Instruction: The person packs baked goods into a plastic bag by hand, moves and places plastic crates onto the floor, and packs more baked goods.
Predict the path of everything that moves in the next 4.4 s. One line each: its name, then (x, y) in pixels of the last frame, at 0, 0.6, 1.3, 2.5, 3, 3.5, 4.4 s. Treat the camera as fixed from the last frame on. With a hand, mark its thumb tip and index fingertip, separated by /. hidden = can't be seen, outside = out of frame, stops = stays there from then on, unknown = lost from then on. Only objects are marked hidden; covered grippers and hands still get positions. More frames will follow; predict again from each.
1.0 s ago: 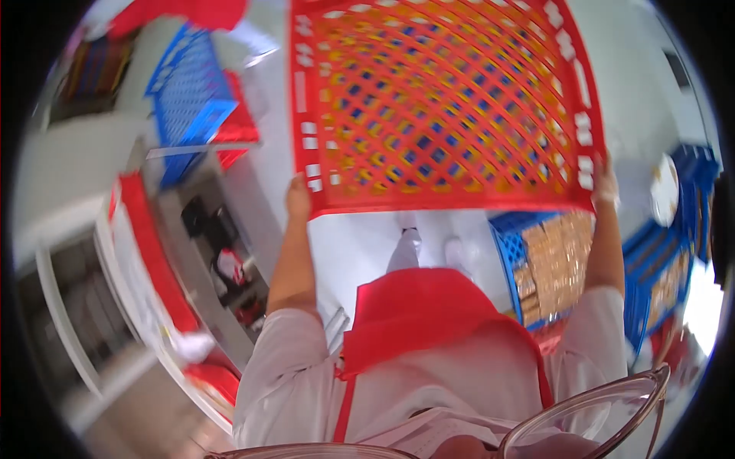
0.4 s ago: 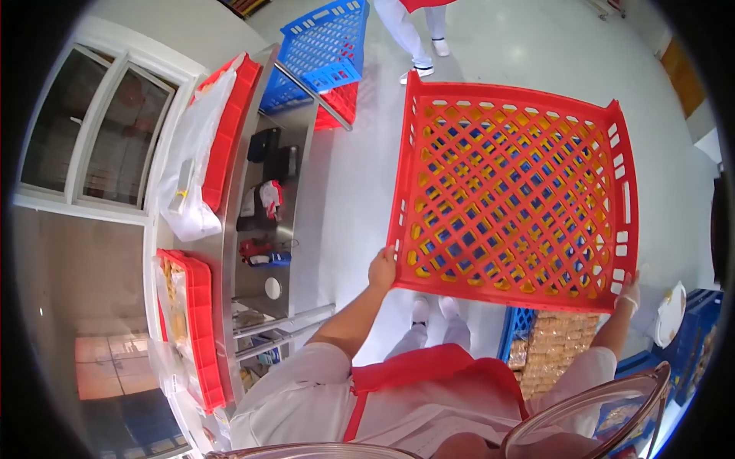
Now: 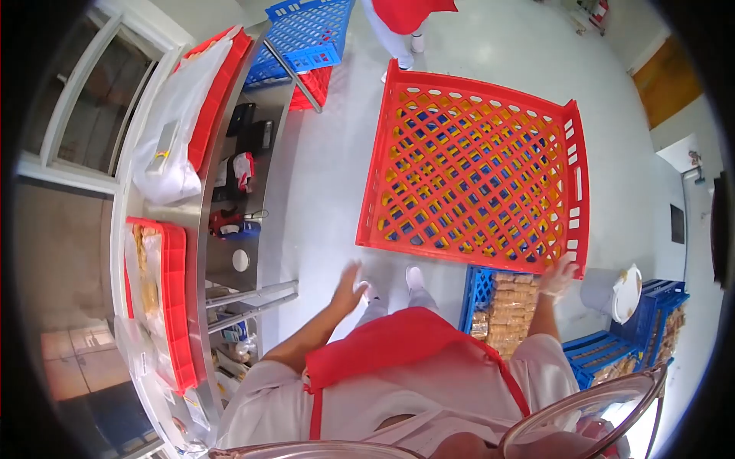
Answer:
clear plastic bag of baked goods: (149, 293) (149, 293) (149, 293) (149, 293) (149, 293) (159, 298) (154, 345)
left hand: (366, 285)/(355, 264) (253, 371)/(248, 359) (128, 450)/(104, 424) (145, 358)/(130, 349) (148, 355)/(141, 344) (143, 340)/(148, 328) (137, 356)/(140, 348)
right hand: (556, 267)/(569, 253) (398, 286)/(403, 276) (148, 239)/(140, 258) (134, 366)/(133, 369) (127, 294)/(130, 280) (132, 294)/(138, 283) (128, 343)/(130, 341)

